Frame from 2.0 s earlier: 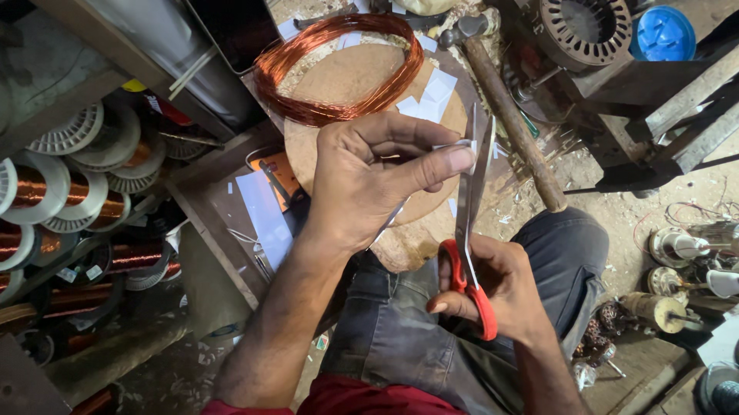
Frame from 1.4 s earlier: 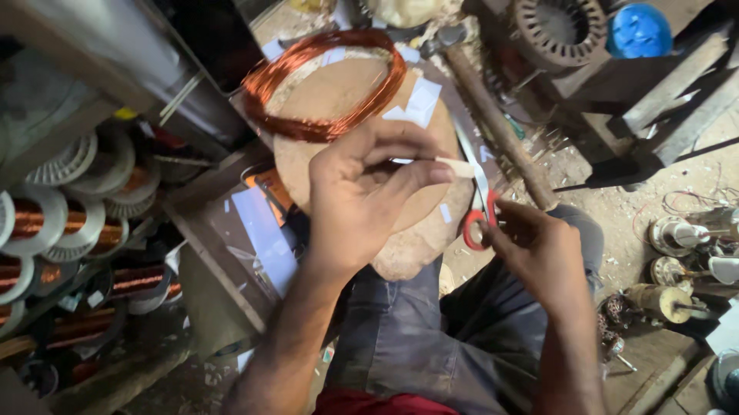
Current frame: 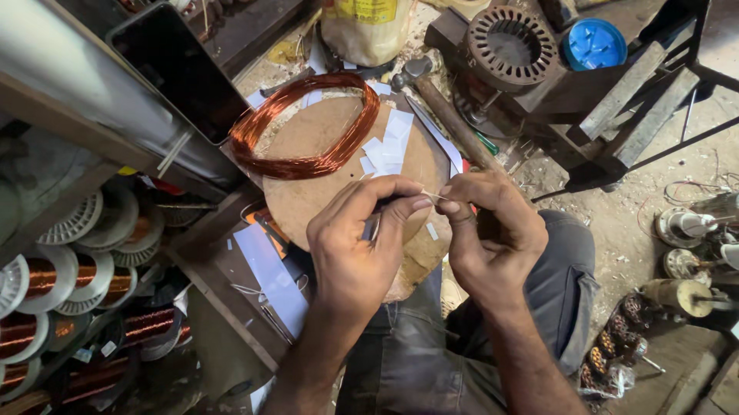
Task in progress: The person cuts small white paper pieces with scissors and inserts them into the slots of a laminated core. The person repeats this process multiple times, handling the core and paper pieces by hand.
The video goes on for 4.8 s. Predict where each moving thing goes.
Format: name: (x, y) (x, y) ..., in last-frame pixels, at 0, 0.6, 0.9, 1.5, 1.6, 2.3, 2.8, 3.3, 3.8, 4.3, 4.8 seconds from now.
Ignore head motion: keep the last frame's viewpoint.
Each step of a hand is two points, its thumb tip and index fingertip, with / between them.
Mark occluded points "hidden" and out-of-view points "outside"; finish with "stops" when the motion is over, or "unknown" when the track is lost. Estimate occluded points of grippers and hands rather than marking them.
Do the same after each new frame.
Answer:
laminated core with white slot liners: (372, 228) (372, 228) (372, 228) (372, 228) (372, 228) (384, 194) (384, 192) (369, 209) (369, 219) hidden hidden
small white paper piece: (432, 196) (429, 205) (428, 216) (462, 203) (438, 218) (392, 209) hidden hidden hidden hidden hidden
small white paper piece: hidden hidden hidden hidden hidden hidden hidden (394, 126) (450, 159) (478, 212) (465, 221)
left hand: (413, 196)/(406, 184) (401, 203)/(410, 190) (403, 219)/(412, 214) (373, 208)/(369, 171) (366, 226)/(353, 169) (391, 185)/(381, 157) (380, 183)/(378, 156) (354, 231)/(355, 186) (439, 216)/(461, 179) (464, 224)/(464, 185) (458, 226)/(460, 198)
right hand: (446, 197)/(452, 196) (438, 205)/(445, 190) (443, 224)/(442, 212) (465, 216)/(475, 199) (443, 223)/(448, 209) (398, 219)/(398, 209) (406, 228)/(420, 202) (406, 136)/(389, 113) (448, 163)/(445, 148) (482, 224)/(496, 193) (476, 223)/(485, 204)

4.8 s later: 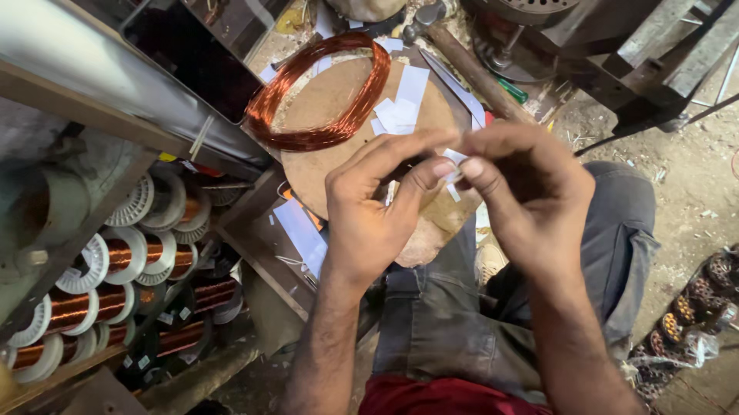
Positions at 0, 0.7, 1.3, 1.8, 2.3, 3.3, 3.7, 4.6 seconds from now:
small white paper piece: (454, 160) (436, 165) (442, 167) (429, 175) hidden hidden (448, 170) (418, 133)
left hand: (446, 165)/(444, 135) (415, 162)/(422, 153) (408, 169)/(424, 153) (406, 169)/(412, 159) (425, 170)/(419, 156) (421, 170)/(436, 142) (457, 178)/(439, 156) (414, 141)/(421, 116)
right hand: (467, 162)/(475, 139) (441, 170)/(450, 157) (442, 166)/(451, 161) (431, 178)/(435, 163) (428, 176)/(448, 184) (436, 181)/(441, 165) (465, 194)/(462, 169) (475, 177)/(480, 163)

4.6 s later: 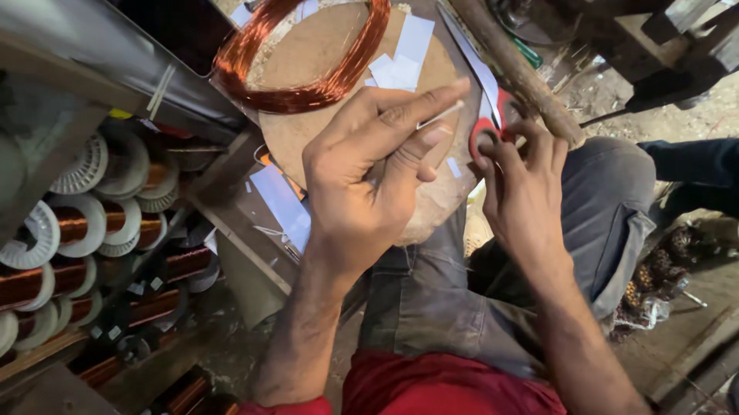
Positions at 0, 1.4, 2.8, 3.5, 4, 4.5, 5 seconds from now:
red-handled scissors: (490, 90) (451, 205) (487, 197) (455, 217) (454, 209) (473, 161) (485, 47)
small white paper piece: (440, 114) (435, 137) (395, 121) (421, 119) (419, 123) (430, 122) (465, 127)
left hand: (433, 124)/(447, 92) (432, 143)/(418, 115) (419, 132)/(432, 105) (423, 138)/(409, 112) (422, 137)/(409, 113) (420, 132)/(412, 98) (433, 138)/(436, 127)
right hand: (481, 159)/(488, 144) (432, 300)/(434, 232) (465, 285)/(452, 227) (438, 306)/(441, 264) (430, 294)/(440, 260) (459, 240)/(460, 214) (477, 126)/(500, 112)

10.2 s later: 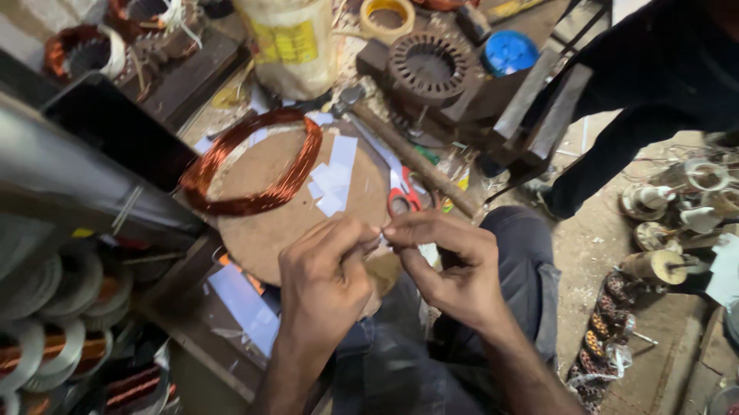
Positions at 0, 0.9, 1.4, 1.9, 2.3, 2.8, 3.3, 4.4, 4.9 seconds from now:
laminated core with white slot liners: hidden (314, 253) (311, 255) (307, 262) (303, 270) (309, 280) (296, 281) (288, 290) (288, 290)
small white paper piece: hidden hidden hidden hidden (320, 189) (335, 174) (300, 173) (300, 173) hidden
left hand: (354, 244)/(367, 233) (314, 262)/(298, 228) (311, 264)/(301, 230) (311, 273)/(294, 234) (310, 297)/(253, 255) (317, 308)/(272, 272) (309, 314)/(275, 276) (303, 276)/(287, 236) (313, 225)/(326, 195)
right hand: (398, 249)/(393, 234) (338, 271)/(339, 260) (350, 278)/(357, 249) (352, 211)/(349, 194) (330, 199)/(323, 182) (340, 173)/(337, 165) (331, 168)/(329, 157) (340, 206)/(339, 176) (355, 209)/(346, 191)

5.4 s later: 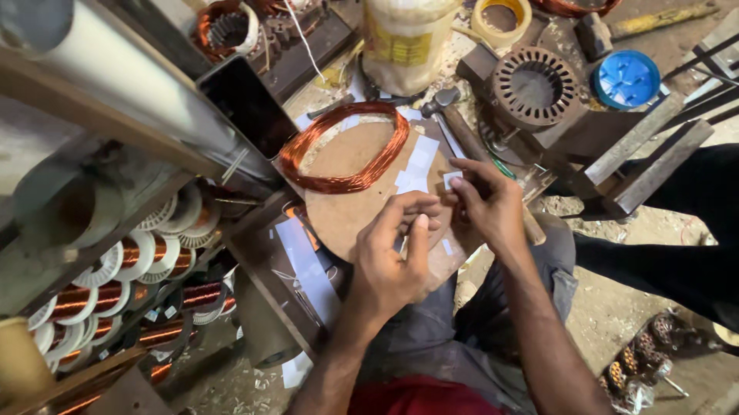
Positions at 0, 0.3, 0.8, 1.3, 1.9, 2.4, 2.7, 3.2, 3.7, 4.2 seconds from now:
red-handled scissors: (455, 148) (455, 148) (475, 196) (498, 261) (461, 286) (457, 287) (459, 286) (473, 269) (456, 285) (453, 284)
small white paper piece: (453, 181) (454, 223) (450, 212) (445, 221) (435, 217) (432, 219) stops
left hand: (422, 218)/(429, 199) (451, 233)/(445, 204) (446, 219)/(445, 205) (446, 227)/(434, 206) (436, 229)/(425, 216) (433, 229)/(424, 216) (434, 229)/(425, 214) (432, 222)/(428, 205) (434, 229)/(425, 217) (432, 227)/(424, 215)
right hand: (453, 183)/(454, 168) (467, 237)/(472, 227) (470, 252)/(474, 239) (486, 306)/(500, 289) (462, 363)/(461, 332) (447, 359)/(460, 331) (450, 351)/(465, 333) (454, 340)/(453, 303) (443, 353)/(453, 320) (440, 350)/(460, 326)

